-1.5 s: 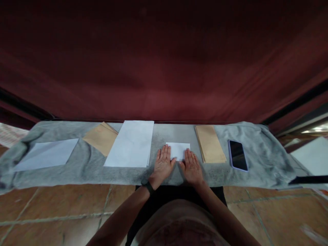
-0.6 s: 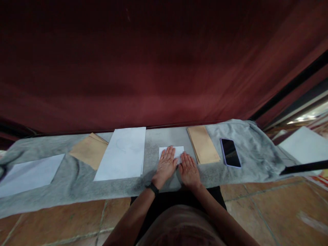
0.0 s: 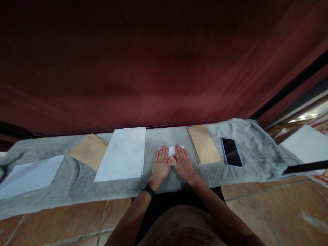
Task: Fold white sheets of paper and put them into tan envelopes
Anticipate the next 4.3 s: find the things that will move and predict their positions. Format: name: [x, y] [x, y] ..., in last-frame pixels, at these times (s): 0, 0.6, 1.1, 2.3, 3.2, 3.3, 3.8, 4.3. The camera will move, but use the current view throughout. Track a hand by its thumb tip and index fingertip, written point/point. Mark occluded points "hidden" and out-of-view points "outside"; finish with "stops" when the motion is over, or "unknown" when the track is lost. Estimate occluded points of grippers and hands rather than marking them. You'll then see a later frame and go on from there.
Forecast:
left hand: [168, 159]/[168, 149] [164, 158]/[160, 149] [169, 165]/[170, 155] [161, 154]/[157, 148] [172, 168]/[174, 159] [178, 172]/[178, 161] [182, 179]/[181, 165] [172, 165]/[172, 155]
right hand: [172, 158]/[175, 148] [179, 159]/[184, 148] [180, 159]/[184, 149] [183, 155]/[182, 156] [184, 157]/[184, 153] [185, 157]/[184, 153] [186, 158]/[185, 155] [175, 163]/[173, 155]

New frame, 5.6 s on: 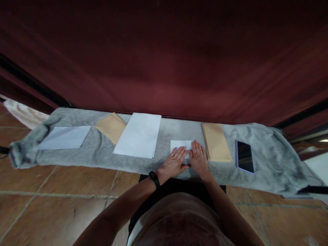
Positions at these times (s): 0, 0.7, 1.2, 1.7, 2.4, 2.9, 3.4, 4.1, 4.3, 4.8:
left hand: [188, 167]/[187, 152] [182, 162]/[184, 151] [175, 158]/[173, 146] [171, 154]/[172, 145] [178, 151]/[179, 141] [174, 149]/[171, 140] [178, 158]/[180, 146] [174, 144]/[178, 137] [174, 143]/[178, 140] [174, 151]/[179, 151]
right hand: [191, 152]/[193, 143] [183, 159]/[186, 148] [188, 160]/[193, 149] [188, 160]/[194, 149] [184, 151]/[187, 142] [190, 150]/[196, 141] [185, 159]/[189, 149] [192, 144]/[189, 137] [192, 142]/[188, 140] [197, 151]/[192, 150]

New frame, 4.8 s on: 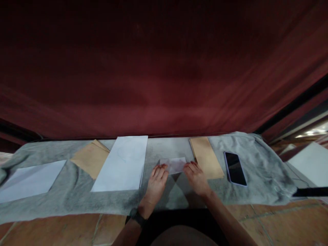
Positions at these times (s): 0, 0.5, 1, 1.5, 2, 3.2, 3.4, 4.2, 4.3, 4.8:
folded white paper: [173, 166] [173, 172] stops
left hand: [164, 176]/[168, 175] [173, 180]/[177, 167] [167, 176]/[165, 163] [173, 180]/[172, 167] [174, 186]/[176, 171] [176, 203]/[171, 180] [174, 201]/[169, 179] stops
right hand: [187, 172]/[182, 172] [176, 176]/[174, 167] [177, 175]/[182, 163] [181, 175]/[184, 163] [174, 187]/[174, 172] [182, 192]/[185, 176] [182, 192]/[185, 176] [173, 182]/[175, 168] [175, 181]/[176, 167] [179, 179]/[182, 166]

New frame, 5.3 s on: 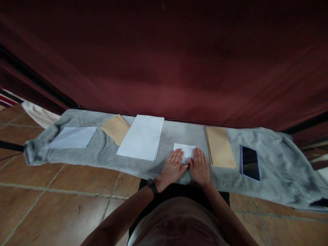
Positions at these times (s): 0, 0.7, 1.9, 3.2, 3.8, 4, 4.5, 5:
left hand: [187, 167]/[184, 153] [186, 159]/[183, 146] [180, 156]/[178, 145] [178, 164]/[177, 152] [184, 160]/[188, 150] [183, 158]/[187, 148] [181, 156]/[182, 145] [178, 155]/[177, 145]
right hand: [190, 160]/[195, 150] [191, 160]/[195, 149] [188, 159]/[194, 149] [189, 166]/[195, 155] [186, 159]/[187, 149] [185, 157]/[187, 148] [187, 157]/[189, 147] [187, 157]/[192, 147]

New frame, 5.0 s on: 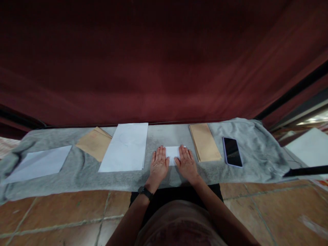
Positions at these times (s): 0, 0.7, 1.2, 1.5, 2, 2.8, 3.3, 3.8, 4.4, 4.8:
left hand: [167, 159]/[165, 149] [178, 160]/[176, 149] [170, 158]/[170, 148] [169, 158]/[167, 148] [171, 160]/[165, 149] [170, 162]/[173, 151] [173, 163]/[173, 152] [172, 162]/[173, 151] [168, 160]/[165, 149] [165, 160]/[162, 149]
right hand: [176, 159]/[179, 148] [180, 160]/[179, 149] [177, 159]/[179, 149] [177, 159]/[181, 148] [177, 159]/[183, 148] [172, 159]/[172, 149] [178, 159]/[182, 148] [178, 161]/[180, 150] [178, 162]/[182, 150] [179, 162]/[185, 150]

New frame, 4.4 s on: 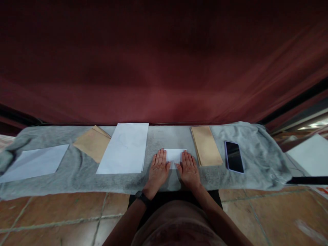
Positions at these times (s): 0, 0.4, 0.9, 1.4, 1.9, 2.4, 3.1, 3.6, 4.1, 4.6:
tan envelope: [94, 145] [94, 145] [94, 145] [94, 145] [94, 145] [94, 145] [91, 143] [91, 144] [113, 150] [137, 157]
left hand: [168, 163]/[165, 152] [165, 163]/[163, 151] [164, 163]/[161, 152] [173, 173]/[176, 160] [170, 176]/[169, 163] [166, 174]/[166, 162] [108, 149]/[99, 147] [98, 152]/[85, 154] unknown
right hand: [178, 165]/[183, 153] [180, 166]/[186, 154] [180, 166]/[187, 154] [176, 169]/[177, 157] [177, 173]/[179, 160] [179, 170]/[183, 157] [170, 164]/[171, 153] stops

